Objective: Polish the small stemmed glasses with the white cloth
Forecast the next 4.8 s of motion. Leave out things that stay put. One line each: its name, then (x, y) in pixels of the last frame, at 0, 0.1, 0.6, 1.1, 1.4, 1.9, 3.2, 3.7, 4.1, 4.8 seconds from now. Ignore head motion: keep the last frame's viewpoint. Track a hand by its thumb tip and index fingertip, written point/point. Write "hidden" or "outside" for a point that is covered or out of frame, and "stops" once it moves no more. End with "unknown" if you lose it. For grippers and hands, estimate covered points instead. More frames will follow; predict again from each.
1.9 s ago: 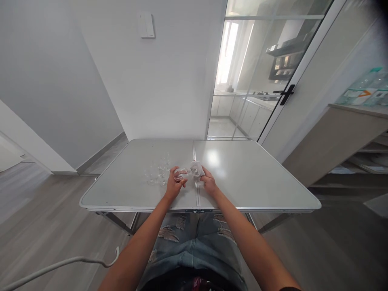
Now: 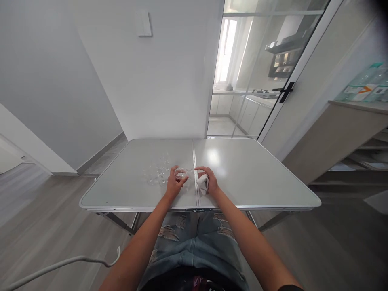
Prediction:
white cloth: (202, 184) (200, 186) (197, 186) (210, 171) (209, 172) (209, 172) (209, 172) (209, 171) (209, 171) (214, 170)
small clear stemmed glass: (184, 175) (184, 174) (188, 177) (214, 158) stops
small clear stemmed glass: (161, 174) (161, 174) (161, 174) (161, 174) (161, 174) (161, 174) (174, 170) (185, 164) (189, 166) (192, 167)
left hand: (187, 177)/(180, 168) (188, 178)/(180, 168) (192, 184)/(186, 170) (188, 178)/(185, 175) (188, 177)/(187, 178) (181, 177)/(180, 182) (177, 174)/(175, 170) (185, 169)/(185, 164) (187, 172)/(188, 165) (189, 173)/(189, 166)
right hand: (199, 174)/(195, 173) (195, 178)/(192, 173) (194, 177)/(191, 178) (212, 161)/(211, 164) (210, 162)/(211, 164) (209, 163)/(211, 164) (208, 163)/(212, 164) (208, 161)/(215, 163) (208, 165)/(215, 165) (219, 170)/(215, 169)

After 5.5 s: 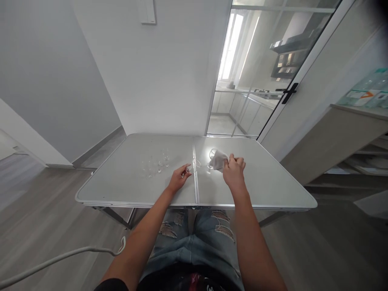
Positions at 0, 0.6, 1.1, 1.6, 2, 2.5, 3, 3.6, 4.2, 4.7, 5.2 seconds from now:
white cloth: (218, 161) (195, 164) (195, 170) (196, 169) (196, 171) (197, 169) (195, 170) (198, 170) (198, 170) (201, 169) (197, 171)
right hand: (227, 160)/(226, 157) (202, 171)/(197, 166) (205, 174)/(192, 159) (202, 172)/(196, 160) (212, 174)/(194, 163) (205, 171)/(196, 162) (207, 172)/(191, 167) (204, 169)/(197, 158) (209, 174)/(194, 172) (204, 170)/(197, 160) (206, 172)/(193, 160)

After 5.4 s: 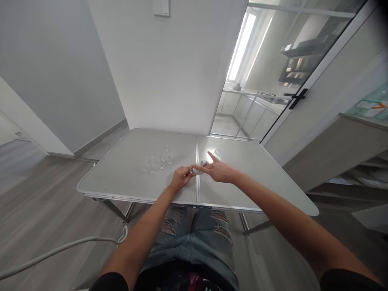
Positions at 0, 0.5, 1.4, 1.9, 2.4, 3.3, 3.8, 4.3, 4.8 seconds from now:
white cloth: (201, 167) (204, 161) (208, 157) (198, 163) (199, 165) (201, 169) (200, 167) (193, 172) (192, 164)
small clear stemmed glass: (197, 169) (195, 165) (191, 162) (193, 162) (195, 163) (197, 167) (196, 168) (192, 172) (191, 169)
left hand: (195, 174)/(195, 167) (193, 171)/(192, 164) (189, 168)/(188, 161) (190, 168)/(189, 160) (192, 170)/(192, 165) (194, 173)/(192, 179) (195, 173)/(191, 179) (193, 178)/(190, 180) (195, 176)/(188, 181)
right hand: (210, 171)/(193, 166) (208, 170)/(199, 161) (213, 156)/(215, 147) (205, 164)/(197, 161) unknown

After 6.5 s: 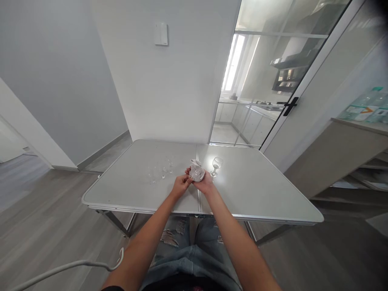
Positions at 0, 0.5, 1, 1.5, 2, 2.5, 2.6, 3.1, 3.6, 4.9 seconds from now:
white cloth: (196, 171) (188, 178) (193, 176) (209, 173) (230, 171) (194, 181) (195, 180) (194, 182) (198, 181) (198, 183)
small clear stemmed glass: (195, 173) (188, 173) (188, 174) (187, 175) (187, 176) (186, 175) (186, 175) (187, 176) stops
left hand: (193, 179)/(189, 185) (187, 173)/(188, 176) (191, 177)/(187, 170) (190, 175)/(185, 170) (189, 175)/(185, 169) (191, 177)/(185, 170) stops
right hand: (198, 167)/(191, 168) (188, 174)/(186, 174) (194, 180)/(191, 181) (212, 176)/(211, 170) (236, 174)/(229, 165) (198, 187)/(194, 179) (197, 185)/(194, 181) (195, 187)/(194, 184) (196, 184)/(196, 185) (198, 186)/(195, 182)

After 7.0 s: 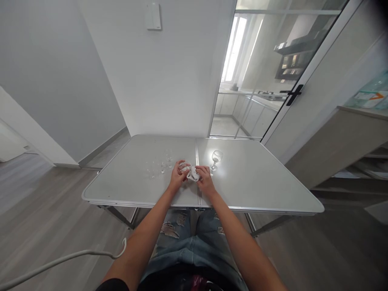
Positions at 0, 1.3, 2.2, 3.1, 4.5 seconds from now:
white cloth: (193, 174) (194, 173) (189, 178) (208, 168) (205, 170)
right hand: (199, 178)/(193, 173) (200, 178)/(195, 175) (195, 184)/(189, 179) (208, 166)/(205, 164) (204, 171)/(207, 163)

